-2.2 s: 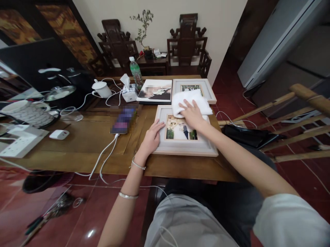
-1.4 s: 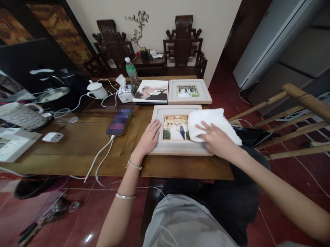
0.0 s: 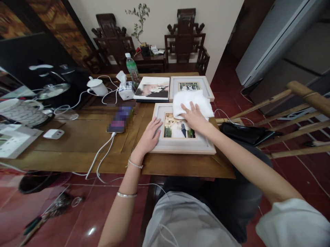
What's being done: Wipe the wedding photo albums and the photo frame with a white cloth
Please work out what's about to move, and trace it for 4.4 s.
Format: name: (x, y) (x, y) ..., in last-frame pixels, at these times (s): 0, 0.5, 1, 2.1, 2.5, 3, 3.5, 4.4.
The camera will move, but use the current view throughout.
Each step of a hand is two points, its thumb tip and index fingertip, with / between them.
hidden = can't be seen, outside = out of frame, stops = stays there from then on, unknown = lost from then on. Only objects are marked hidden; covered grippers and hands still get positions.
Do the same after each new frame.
white cloth: (192, 105) (195, 140) (193, 104) (192, 106) (189, 143) (192, 103) (184, 139) (180, 131)
left hand: (161, 130)/(164, 122) (161, 130)/(164, 122) (161, 130)/(164, 122) (159, 129)/(164, 122) (159, 130)/(164, 122) (159, 129)/(164, 122) (159, 126)/(162, 120) (155, 124)/(159, 116)
right hand: (189, 118)/(180, 115) (195, 158)/(179, 153) (187, 119)/(179, 114) (184, 120)/(177, 116) (185, 160)/(173, 159) (183, 116)/(176, 112) (179, 155)/(168, 154) (178, 148)/(167, 147)

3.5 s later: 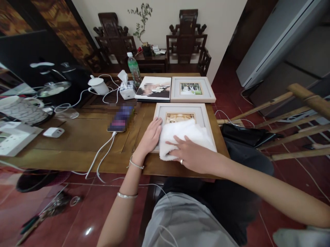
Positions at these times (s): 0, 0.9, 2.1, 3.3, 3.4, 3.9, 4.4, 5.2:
white cloth: (186, 139) (182, 132) (221, 132) (214, 123) (211, 112) (168, 102) (212, 102) (207, 109)
right hand: (181, 156)/(169, 155) (179, 148)/(169, 148) (218, 149)/(207, 149) (214, 136)/(201, 133) (211, 124)/(199, 120) (163, 109)/(159, 110) (207, 112)/(198, 113) (206, 121)/(194, 116)

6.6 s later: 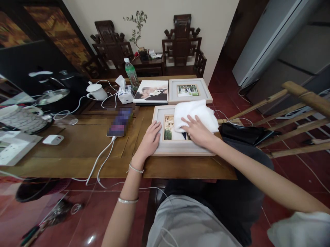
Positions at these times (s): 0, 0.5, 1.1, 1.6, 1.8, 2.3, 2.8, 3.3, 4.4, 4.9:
white cloth: (195, 117) (192, 134) (196, 122) (194, 132) (197, 110) (196, 132) (189, 122) (187, 124) (177, 126) (212, 136)
left hand: (160, 133)/(164, 125) (161, 133)/(164, 125) (162, 133)/(164, 125) (162, 133)/(164, 124) (162, 133)/(164, 124) (162, 133)/(164, 124) (162, 133)/(164, 125) (162, 133)/(164, 125) (155, 130)/(157, 117) (162, 132)/(163, 124)
right hand: (191, 132)/(182, 128) (191, 149)/(176, 145) (189, 136)/(181, 132) (187, 145)/(177, 141) (187, 120)/(181, 115) (187, 148)/(179, 146) (182, 135)/(174, 131) (182, 138)/(171, 136) (171, 142)/(164, 142) (200, 155)/(191, 152)

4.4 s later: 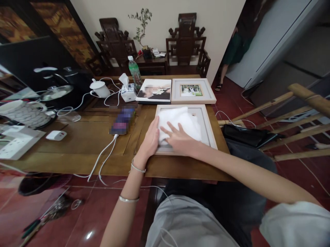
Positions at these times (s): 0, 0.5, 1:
white cloth: (179, 126) (215, 137) (198, 140)
left hand: (158, 129)/(159, 116) (164, 132)/(165, 123) (163, 131)/(164, 122)
right hand: (173, 142)/(166, 141) (202, 156)/(193, 152) (184, 159)/(182, 157)

